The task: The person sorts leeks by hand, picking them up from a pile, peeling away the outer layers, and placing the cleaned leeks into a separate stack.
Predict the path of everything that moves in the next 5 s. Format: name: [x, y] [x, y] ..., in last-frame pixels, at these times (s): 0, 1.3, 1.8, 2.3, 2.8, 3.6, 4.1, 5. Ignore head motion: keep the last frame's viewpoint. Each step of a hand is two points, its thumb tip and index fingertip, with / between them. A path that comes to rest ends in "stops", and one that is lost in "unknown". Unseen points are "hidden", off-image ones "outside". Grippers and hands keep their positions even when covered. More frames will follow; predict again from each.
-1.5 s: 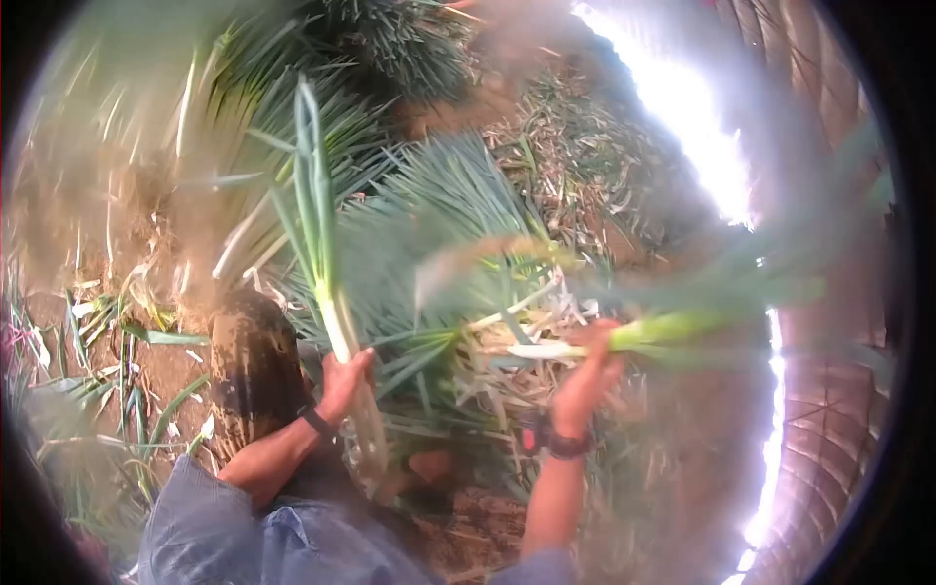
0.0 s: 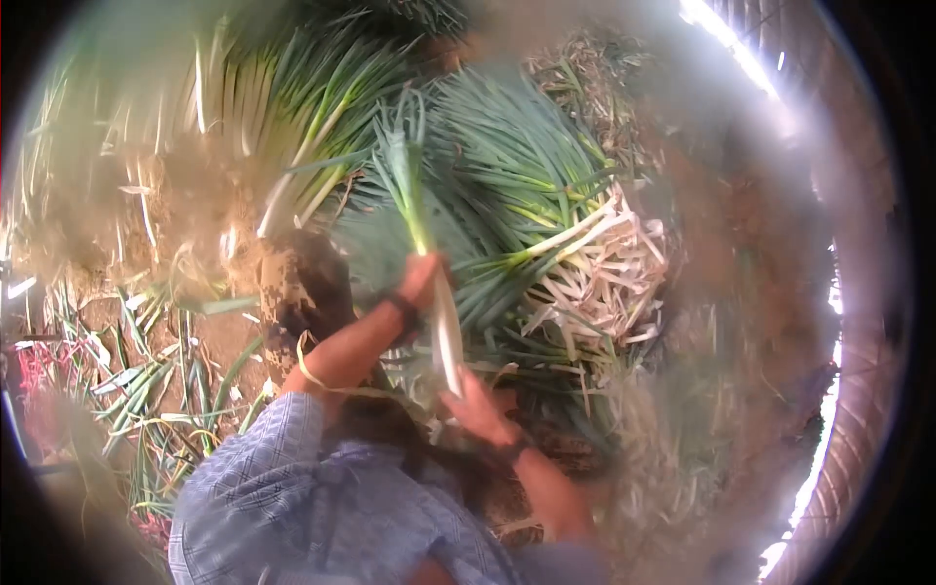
bunch of leeks: [426, 256] [446, 238] [439, 257] [455, 255] [437, 283] [442, 265] [408, 234] [449, 245]
single leek: hidden hidden [530, 368] [655, 319] [455, 257] [453, 284] [418, 246] [458, 254]
left hand: [442, 250]/[447, 263] [460, 271]/[459, 266] [460, 278]/[457, 286] [481, 276]/[473, 288] [456, 297]/[457, 307] [458, 274]/[455, 283] [419, 249]/[417, 248] [464, 262]/[459, 277]
right hand: [446, 386]/[453, 375] [553, 268]/[549, 258] [530, 375]/[536, 368] [642, 331]/[645, 333] [470, 352]/[472, 351] [505, 453]/[503, 456] [642, 473]/[654, 462] [529, 434]/[532, 430]

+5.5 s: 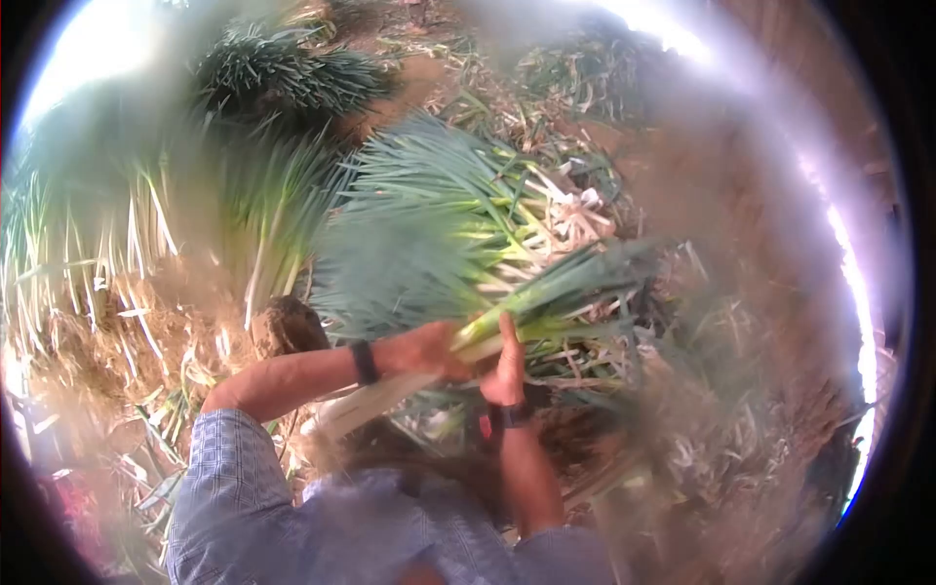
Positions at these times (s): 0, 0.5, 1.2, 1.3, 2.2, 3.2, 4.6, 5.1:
bunch of leeks: [483, 336] [448, 326] [153, 203] [153, 203] hidden hidden hidden hidden
slender leek: hidden hidden hidden hidden hidden [564, 334] [511, 218] [340, 207]
left hand: [468, 376]/[472, 344] [382, 434]/[384, 392] [182, 247]/[169, 245] [220, 246]/[208, 239] [438, 238]/[439, 247] [476, 308]/[478, 306] [506, 227]/[500, 216] [312, 161]/[320, 177]
right hand: [508, 319]/[493, 311] [460, 321]/[459, 293] [445, 357]/[446, 345] [467, 362]/[469, 354] [469, 386]/[462, 361] [559, 345]/[555, 339] [547, 205]/[549, 206] [680, 358]/[701, 342]

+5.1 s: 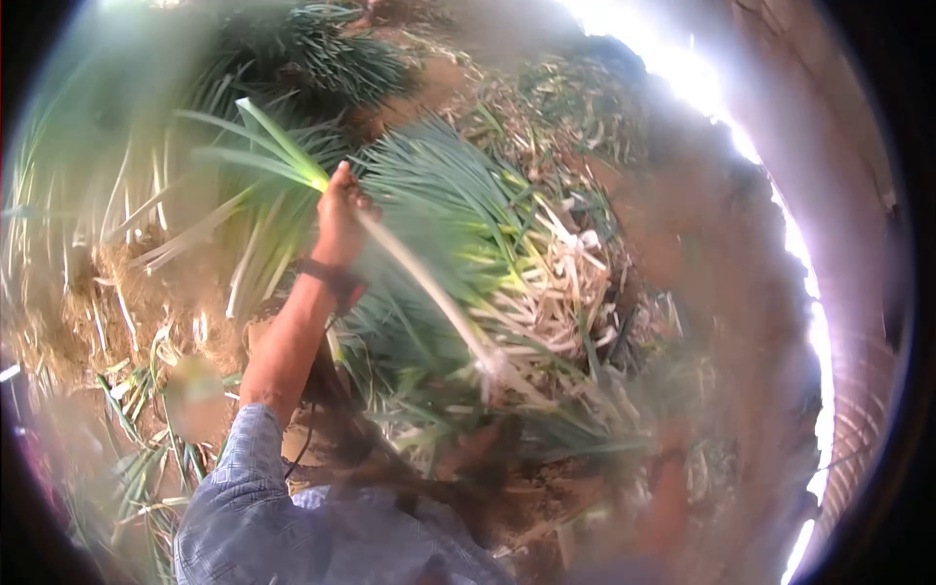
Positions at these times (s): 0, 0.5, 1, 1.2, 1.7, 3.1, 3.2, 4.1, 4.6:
slender leek: [366, 219] [399, 223] [404, 290] [394, 295] [381, 316] [383, 348] [382, 349] [373, 332] [373, 333]
small bunch of leeks: hidden hidden hidden hidden hidden [471, 339] [460, 350] [422, 311] [675, 311]
left hand: [344, 162]/[350, 182] [424, 220]/[427, 244] [416, 280]/[422, 298] [403, 286]/[405, 296] [397, 323]/[393, 335] [418, 368]/[415, 376] [417, 368]/[415, 376] [410, 362]/[404, 347] [394, 341]/[400, 350]
right hand: [657, 411]/[677, 399] [446, 339]/[439, 351] [443, 406]/[436, 422] [451, 465]/[447, 476] [678, 402]/[689, 389] [501, 360]/[503, 353] [491, 373]/[493, 364] [441, 352]/[439, 350] [659, 355]/[666, 358]

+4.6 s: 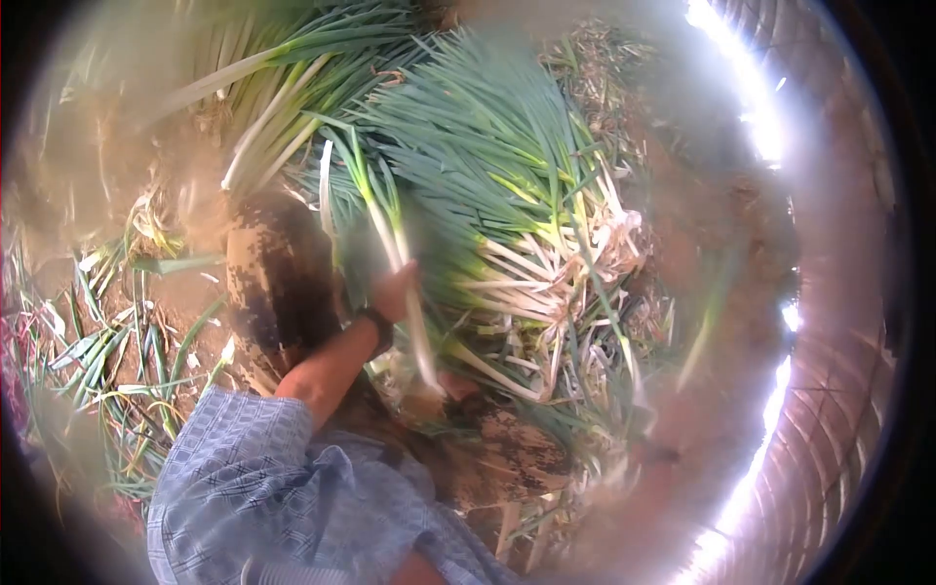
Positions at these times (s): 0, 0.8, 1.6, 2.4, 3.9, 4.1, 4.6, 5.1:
single leek: [461, 354] [461, 354] [465, 352] [605, 314] [424, 257] [428, 259] [414, 245] hidden
left hand: [411, 262]/[413, 273] [415, 269]/[407, 267] [413, 279]/[408, 282] [417, 276]/[415, 280] [417, 279]/[427, 265] [411, 276]/[420, 258] [400, 238]/[413, 241] [408, 232]/[417, 236]
right hand: [668, 378]/[671, 382] [454, 424]/[449, 429] [485, 365]/[488, 356] [612, 347]/[619, 350] [441, 288]/[437, 296] [469, 297]/[461, 308] [590, 405]/[605, 386] [460, 377]/[456, 371]

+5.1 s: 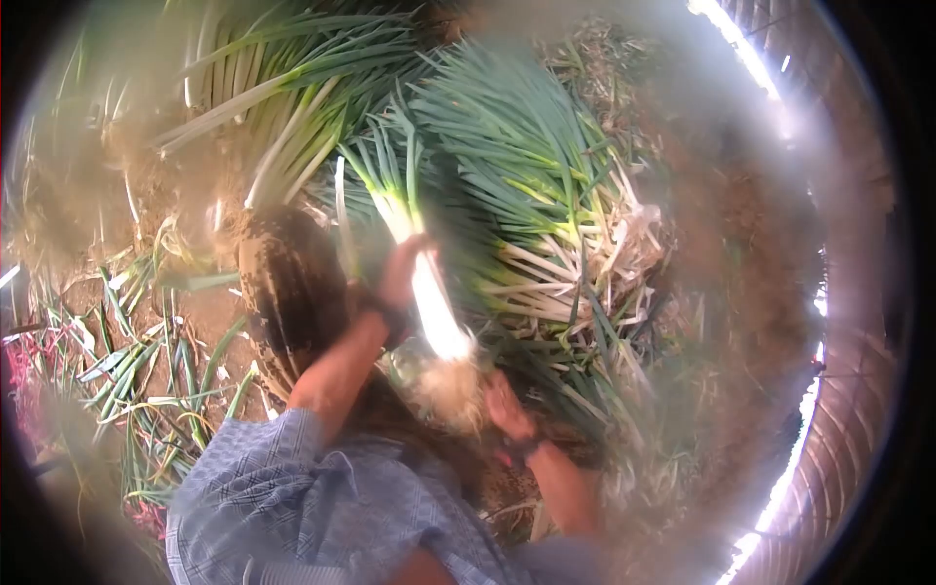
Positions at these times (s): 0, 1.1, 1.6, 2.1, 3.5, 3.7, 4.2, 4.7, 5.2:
slender leek: [409, 241] [420, 196] [447, 219] [466, 231] [537, 155] outside [198, 51] stops
left hand: [419, 237]/[430, 241] [443, 206]/[441, 223] [457, 195]/[458, 205] [477, 204]/[481, 223] [344, 382]/[364, 275] [134, 39]/[135, 36] [213, 120]/[205, 114] [226, 100]/[203, 61] [243, 111]/[235, 68]
right hand: [478, 377]/[475, 373] [459, 481]/[446, 460] [500, 484]/[490, 458] [482, 383]/[481, 363] [472, 313]/[518, 189] [340, 247]/[356, 167] [439, 350]/[441, 344] [425, 375]/[434, 369] [431, 361]/[436, 347]

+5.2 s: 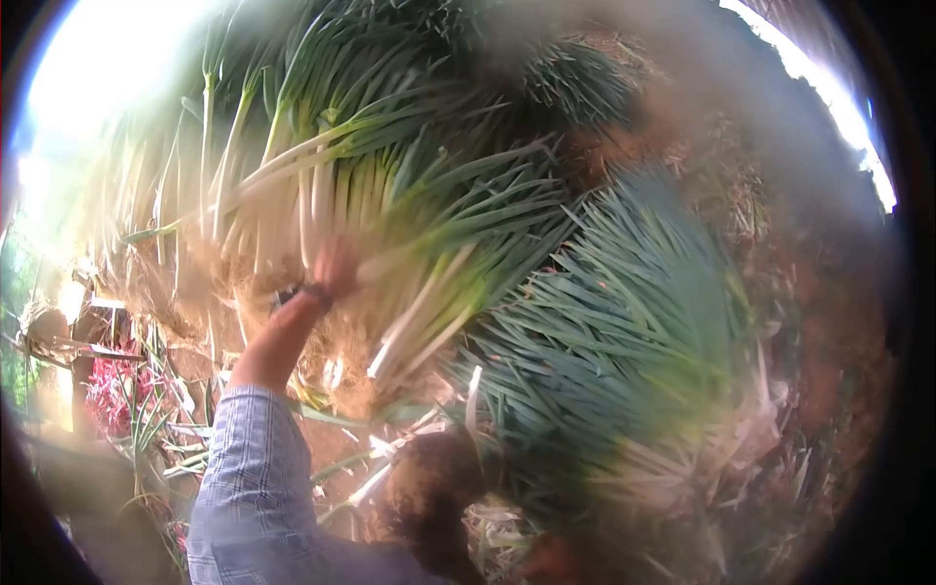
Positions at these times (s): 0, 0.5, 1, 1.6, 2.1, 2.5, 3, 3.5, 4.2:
bunch of peeled leeks: [395, 256] [396, 260] [398, 328] [405, 383] [536, 484] [531, 526] [527, 486] [156, 171] hidden
left hand: [370, 286]/[359, 231] [365, 298]/[358, 263] [379, 373]/[377, 357] [387, 436]/[400, 403] [456, 582]/[481, 548] outside outside/[412, 577] [159, 179]/[164, 162] [622, 485]/[623, 484]
right hand: [522, 552]/[532, 538] [545, 494]/[542, 494] [502, 455]/[499, 450] [510, 431]/[506, 420] [516, 536]/[526, 488] [526, 578]/[532, 528] outside [517, 495]/[526, 478] [653, 492]/[667, 474]

